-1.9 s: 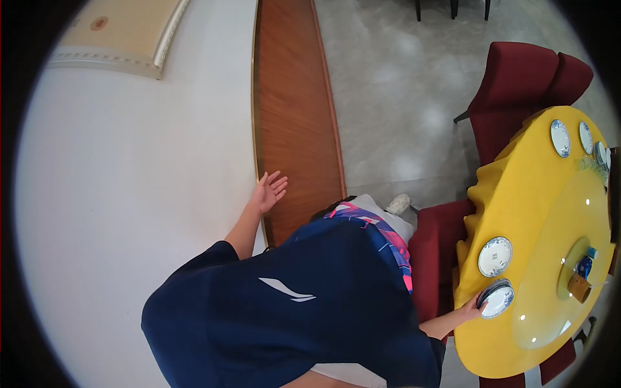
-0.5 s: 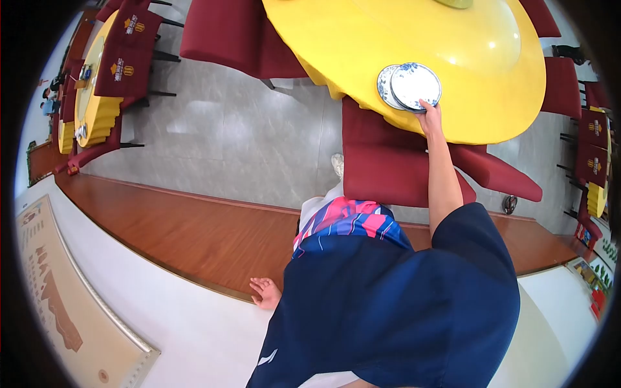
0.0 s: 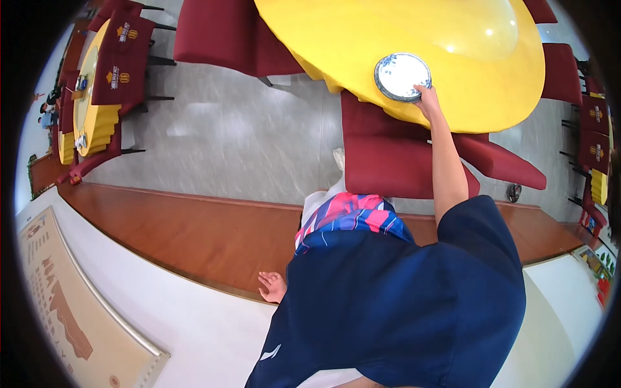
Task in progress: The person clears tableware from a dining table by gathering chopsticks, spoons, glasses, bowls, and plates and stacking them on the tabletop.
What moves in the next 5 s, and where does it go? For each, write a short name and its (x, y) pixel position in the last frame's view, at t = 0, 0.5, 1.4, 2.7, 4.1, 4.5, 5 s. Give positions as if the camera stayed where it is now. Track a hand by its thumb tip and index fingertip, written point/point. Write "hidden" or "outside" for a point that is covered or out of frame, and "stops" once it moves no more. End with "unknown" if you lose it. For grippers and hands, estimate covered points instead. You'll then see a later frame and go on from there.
stack of blue-and-white plates: (404, 77) (406, 79) (380, 54) outside outside outside outside
left hand: (258, 288)/(258, 277) (231, 257)/(234, 244) (179, 202)/(185, 195) (139, 104)/(147, 101) (138, 29)/(144, 30) outside outside
right hand: (416, 84)/(417, 81) (416, 88)/(418, 88) (383, 64)/(392, 64) (314, 3)/(321, 7) outside outside outside

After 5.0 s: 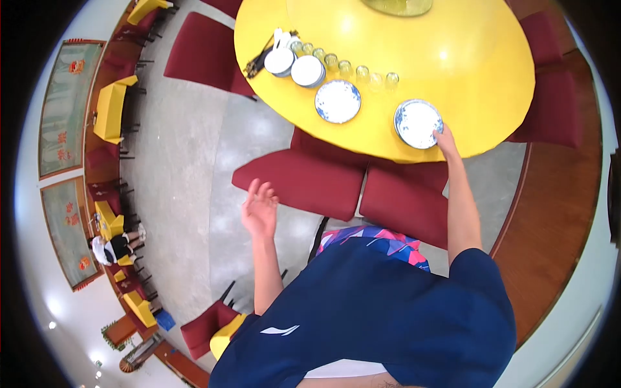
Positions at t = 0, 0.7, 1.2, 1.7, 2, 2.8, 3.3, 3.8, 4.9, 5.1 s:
stack of blue-and-white plates: (419, 123) (418, 124) (409, 121) (345, 101) (338, 99) stops
left hand: (248, 197)/(257, 180) (394, 123)/(387, 132) (396, 118)/(386, 110) (329, 100)/(317, 94) (321, 95)/(314, 93) (321, 103)/(313, 98) (319, 101)/(313, 101) (318, 100)/(313, 101) (320, 106)/(316, 102) (321, 107)/(317, 105)
right hand: (432, 129)/(434, 120) (435, 113)/(438, 111) (425, 117)/(428, 112) (362, 96)/(365, 92) (355, 95)/(360, 91) stops

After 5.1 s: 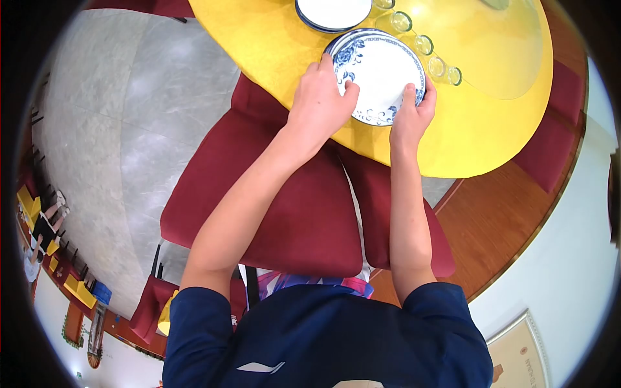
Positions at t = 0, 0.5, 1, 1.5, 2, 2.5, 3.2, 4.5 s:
stack of blue-and-white plates: (376, 79) (379, 78) (383, 79) (407, 77) (430, 91) (400, 76) (378, 75) (396, 72)
left hand: (347, 80)/(333, 70) (346, 79)/(332, 75) (350, 78)/(335, 63) (381, 62)/(367, 44) (410, 99)/(402, 43) (377, 68)/(362, 35) (352, 57)/(340, 42) (364, 46)/(363, 25)
right hand: (413, 84)/(419, 75) (417, 85)/(423, 76) (414, 86)/(423, 77) (435, 86)/(443, 74) (443, 86)/(444, 68) (428, 81)/(429, 65) (408, 83)/(409, 73) (423, 83)/(429, 69)

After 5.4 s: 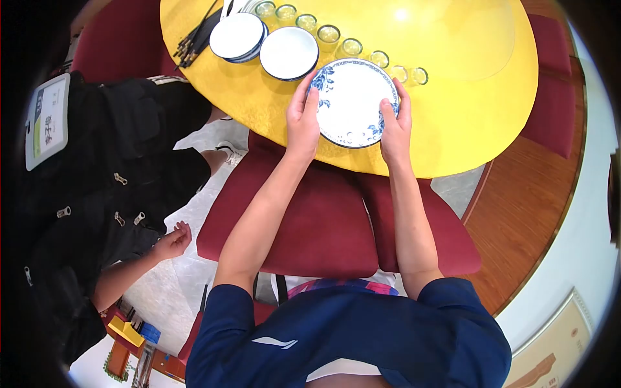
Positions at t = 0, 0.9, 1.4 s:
left hand: (315, 88)/(318, 74) (323, 92)/(323, 77) (326, 94)/(324, 77)

